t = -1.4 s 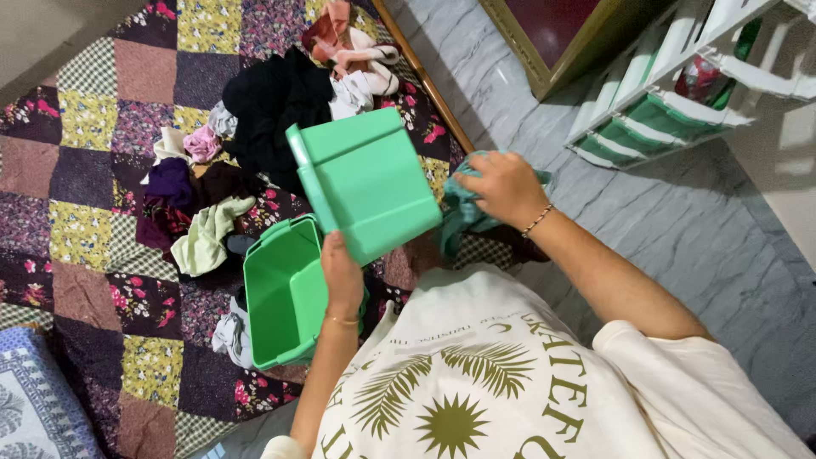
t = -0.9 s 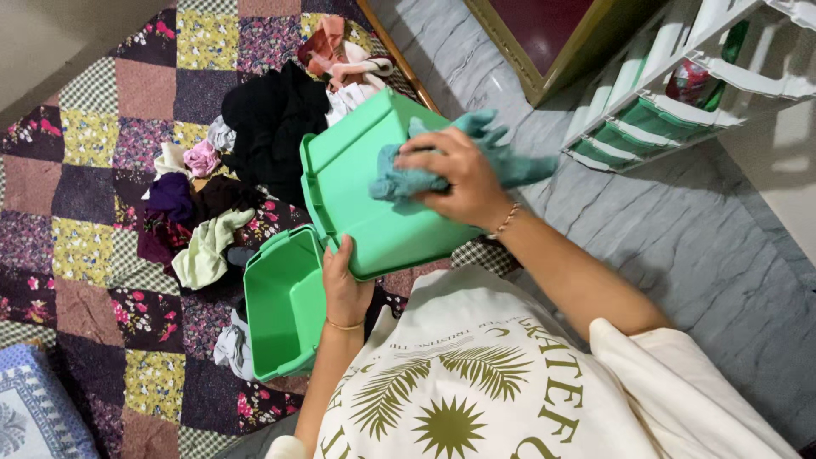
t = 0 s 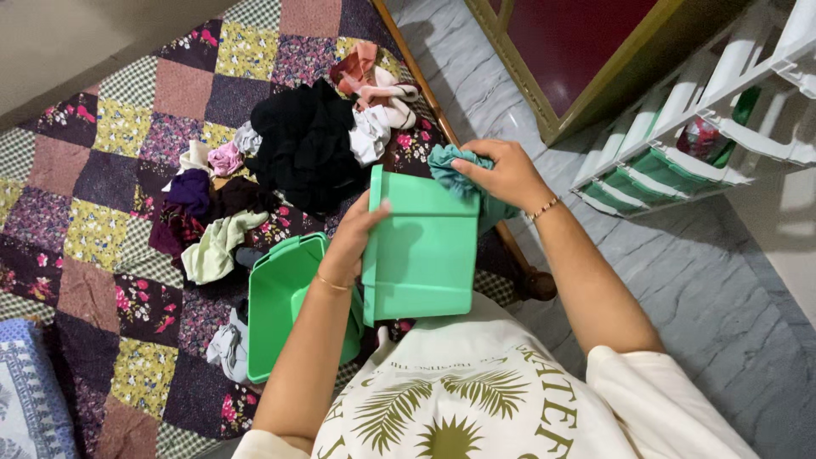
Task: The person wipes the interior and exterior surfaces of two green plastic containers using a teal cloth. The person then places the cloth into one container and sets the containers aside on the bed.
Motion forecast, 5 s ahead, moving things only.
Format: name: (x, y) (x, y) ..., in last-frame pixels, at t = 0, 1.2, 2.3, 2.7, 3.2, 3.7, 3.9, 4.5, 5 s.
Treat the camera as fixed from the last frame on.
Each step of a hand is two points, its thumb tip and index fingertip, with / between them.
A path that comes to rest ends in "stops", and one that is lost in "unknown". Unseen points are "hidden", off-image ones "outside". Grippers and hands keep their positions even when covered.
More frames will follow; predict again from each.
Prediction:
green plastic container: (421, 247) (421, 208) (441, 224) (402, 174) (423, 194) (397, 155) (414, 173) (400, 233) (397, 197)
teal cloth: (462, 176) (473, 237) (493, 184) (439, 214) (495, 139) (446, 181) (499, 144) (452, 192) (468, 232)
left hand: (389, 209)/(397, 188) (432, 227)/(411, 234) (400, 228)/(387, 237) (363, 203)/(356, 222) (366, 229)/(367, 243) (321, 226)/(334, 229) (346, 246)/(350, 258) (346, 171)/(368, 182) (402, 216)/(389, 241)
right hand: (456, 167)/(462, 158) (451, 151)/(459, 153) (468, 144)/(475, 131) (406, 262)/(403, 235) (496, 116)/(502, 123) (438, 215)/(442, 185) (497, 98)/(511, 82) (444, 207)/(448, 173) (442, 164)/(445, 145)

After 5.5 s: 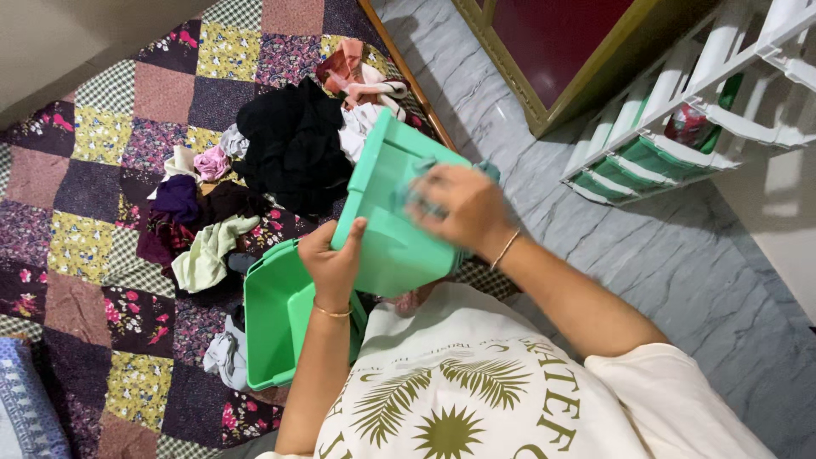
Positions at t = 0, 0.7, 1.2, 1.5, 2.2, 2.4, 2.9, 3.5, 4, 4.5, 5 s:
green plastic container: (402, 204) (404, 231) (398, 262) (399, 265) (399, 267) (400, 269) (404, 262) (404, 258) (413, 272) (392, 240) (389, 243)
teal cloth: (436, 191) (535, 203) (437, 247) (481, 232) (466, 191) (455, 202) (479, 213) (463, 253) (508, 241) (455, 245) (447, 250)
left hand: (360, 217)/(345, 246) (359, 261)/(360, 253) (348, 255)/(350, 267) (337, 269)/(346, 277) (336, 278)/(346, 280) (339, 275)/(347, 280) (338, 277)/(347, 278) (344, 267)/(350, 272) (380, 244)/(374, 267) (399, 236)/(391, 211) (391, 237)/(374, 211)
right hand: (413, 210)/(418, 192) (557, 160)/(573, 161) (393, 266)/(396, 245) (446, 219)/(458, 215) (435, 197)/(446, 193) (407, 208)/(417, 200) (465, 231)/(476, 228) (436, 279)/(446, 272) (517, 230)/(523, 229) (434, 267)/(430, 239) (428, 275)/(432, 256)

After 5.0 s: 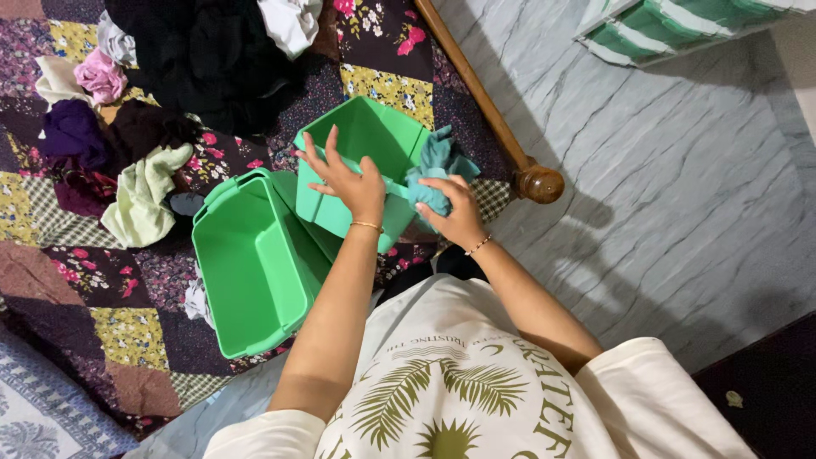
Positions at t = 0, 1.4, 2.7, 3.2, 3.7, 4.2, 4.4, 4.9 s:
green plastic container: (363, 168) (369, 159) (373, 151) (366, 158) (359, 159) (364, 163) (363, 152) (343, 158)
teal cloth: (439, 172) (451, 172) (447, 204) (439, 210) (447, 196) (423, 215) (409, 219) (419, 177)
left hand: (365, 160)/(337, 129) (326, 147)/(309, 114) (369, 177)/(332, 148) (341, 189)/(307, 160) (342, 192)/(303, 171) (351, 227)/(297, 224) (336, 207)/(289, 187) (311, 192)/(269, 163)
right hand: (418, 206)/(420, 182) (430, 200)/(430, 180) (433, 239)/(428, 220) (421, 254)/(411, 232) (438, 225)/(427, 213) (395, 259)/(392, 238) (400, 263)/(388, 242) (434, 185)/(420, 167)

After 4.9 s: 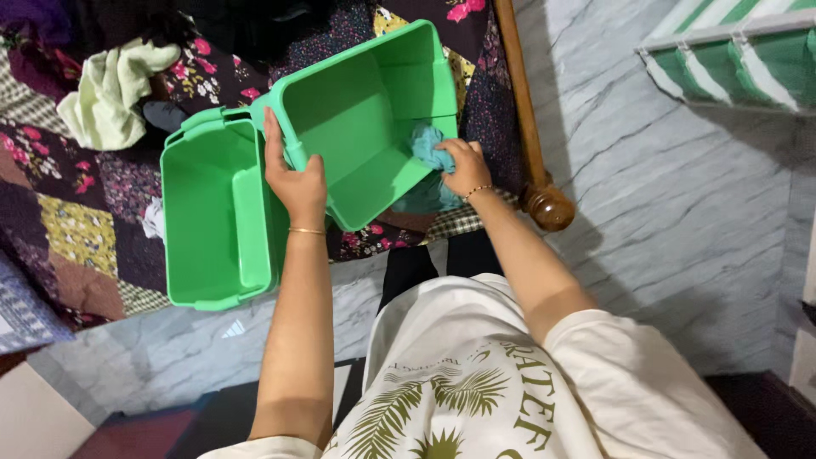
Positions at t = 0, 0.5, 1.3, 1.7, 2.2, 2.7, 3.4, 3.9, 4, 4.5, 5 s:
green plastic container: (360, 125) (387, 134) (397, 130) (398, 137) (399, 132) (398, 127) (405, 125) (404, 124) (406, 125) (406, 117) (433, 146)
teal cloth: (431, 159) (446, 144) (458, 143) (467, 142) (465, 137) (482, 124) (489, 141) (483, 137) (488, 131) (495, 103) (473, 117)
left hand: (312, 155)/(269, 107) (335, 200)/(289, 166) (322, 182)/(313, 168) (325, 186)/(315, 174) (330, 182)/(316, 171) (330, 174)/(315, 161) (329, 174)/(320, 164) (332, 172)/(317, 161) (334, 174)/(319, 163) (365, 103)/(359, 86) (383, 175)/(366, 162)
right hand: (445, 173)/(436, 149) (444, 140)/(426, 113) (376, 139)/(386, 121) (407, 195)/(401, 190) (399, 163)/(378, 151) (445, 105)/(454, 80) (425, 201)/(424, 198) (424, 193)/(418, 194) (419, 168)/(423, 158) (434, 91)/(427, 78) (429, 155)/(415, 132)

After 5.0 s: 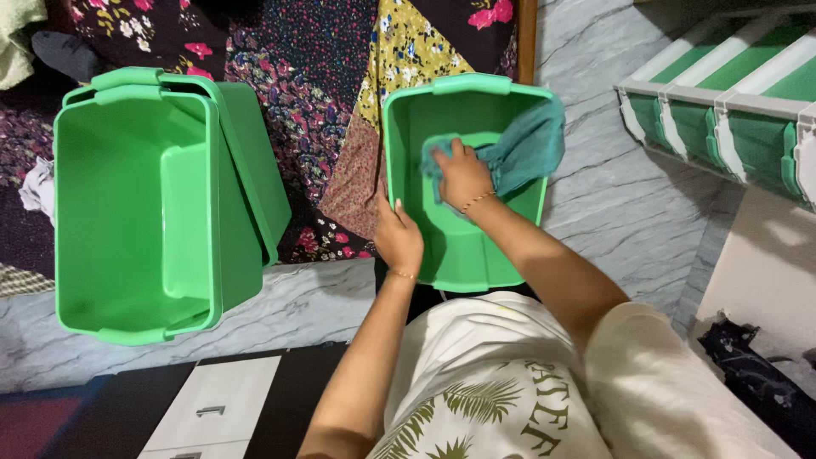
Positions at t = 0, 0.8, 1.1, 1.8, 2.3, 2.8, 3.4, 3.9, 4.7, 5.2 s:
green plastic container: (467, 181) (471, 185) (483, 191) (515, 229) (542, 254) (553, 241) (537, 260) (526, 255) (34, 321) outside
teal cloth: (507, 150) (494, 145) (492, 178) (457, 163) (483, 189) (492, 136) (569, 226) (566, 243) (690, 296) (618, 276)
left hand: (399, 202)/(379, 181) (393, 153)/(382, 134) (389, 164)/(363, 138) (392, 170)/(382, 139) (409, 188)/(408, 158) (417, 185)/(424, 149) (409, 210)/(411, 181) (403, 173)/(394, 147) (106, 301)/(56, 284) (65, 285)/(45, 272)
right hand: (446, 179)/(434, 148) (410, 162)/(408, 147) (427, 238)/(423, 221) (409, 159)/(407, 150) (441, 224)/(429, 201) (438, 140)/(436, 122) (583, 232)/(610, 210) (593, 258)/(619, 248) (756, 337)/(772, 262) (671, 303)/(672, 251)

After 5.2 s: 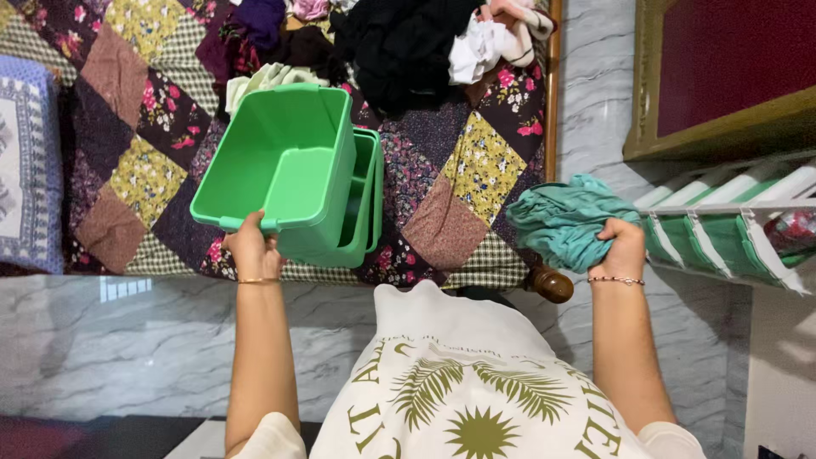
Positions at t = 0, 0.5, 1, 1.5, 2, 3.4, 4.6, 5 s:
green plastic container: (278, 166) (315, 171) (379, 166) (379, 166) (379, 166) hidden hidden hidden
teal cloth: (569, 221) (570, 241) (568, 251) (604, 313) (780, 402) outside outside outside
left hand: (262, 210)/(248, 211) (293, 203)/(255, 206) (391, 182)/(348, 148) (568, 304)/(606, 246) (726, 401)/(744, 368) outside outside outside
right hand: (601, 231)/(593, 200) (606, 251)/(609, 213) (595, 269)/(610, 235) (626, 330)/(638, 295) (815, 443)/outside outside outside outside

